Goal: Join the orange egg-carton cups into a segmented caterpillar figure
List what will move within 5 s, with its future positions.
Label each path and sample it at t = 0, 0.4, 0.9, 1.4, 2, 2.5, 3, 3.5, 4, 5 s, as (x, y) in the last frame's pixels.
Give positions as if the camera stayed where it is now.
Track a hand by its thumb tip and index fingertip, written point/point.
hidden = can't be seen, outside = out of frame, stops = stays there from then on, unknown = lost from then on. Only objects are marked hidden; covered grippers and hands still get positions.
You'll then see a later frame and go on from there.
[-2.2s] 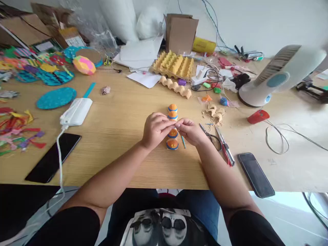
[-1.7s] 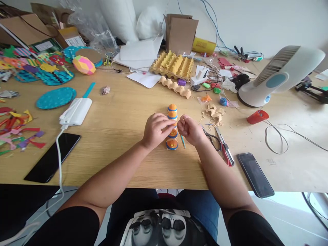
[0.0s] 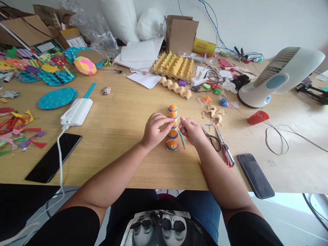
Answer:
small yellow clay strip: (177, 120) (176, 122) (175, 123) stops
left hand: (172, 123)/(175, 121) (175, 124)/(175, 123) (173, 123)/(173, 123) (174, 123)/(174, 122) (173, 123)/(173, 124) (170, 123)/(172, 122) stops
right hand: (180, 116)/(180, 127) (176, 120)/(174, 129) (176, 122)/(177, 124) (175, 123)/(176, 124) (176, 123)/(177, 124) (173, 124)/(176, 125) stops

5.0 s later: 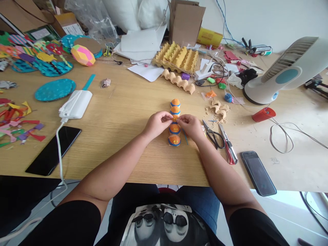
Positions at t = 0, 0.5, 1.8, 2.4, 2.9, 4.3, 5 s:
right hand: (175, 119)/(177, 122) (172, 120)/(177, 123) (176, 122)/(179, 116) (175, 121)/(179, 118) (176, 120)/(179, 118) (175, 121)/(179, 118) (183, 116)/(185, 114)

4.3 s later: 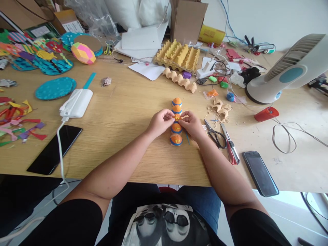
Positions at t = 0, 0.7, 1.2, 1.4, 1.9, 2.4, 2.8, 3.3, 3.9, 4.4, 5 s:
small yellow clay piece: hidden hidden (195, 117) (184, 119) (184, 122) (180, 120) (181, 120) (183, 120) (184, 120) (180, 118) (181, 119)
left hand: (174, 119)/(173, 117) (173, 118)/(172, 115) (173, 112)/(173, 113) (181, 122)/(182, 118) (182, 123)/(182, 123) (179, 120)/(178, 116) (172, 113)/(170, 106) (172, 113)/(171, 107) (181, 121)/(181, 114) (178, 118)/(179, 118) (179, 119)/(180, 119)
right hand: (177, 120)/(181, 117) (184, 115)/(187, 113) (209, 102)/(202, 105) (211, 101)/(192, 100) (209, 102)/(185, 98) (180, 118)/(181, 120) (190, 108)/(189, 120) (189, 109)/(187, 118) (187, 111)/(184, 124) (182, 118)/(180, 122) (182, 120)/(179, 122)

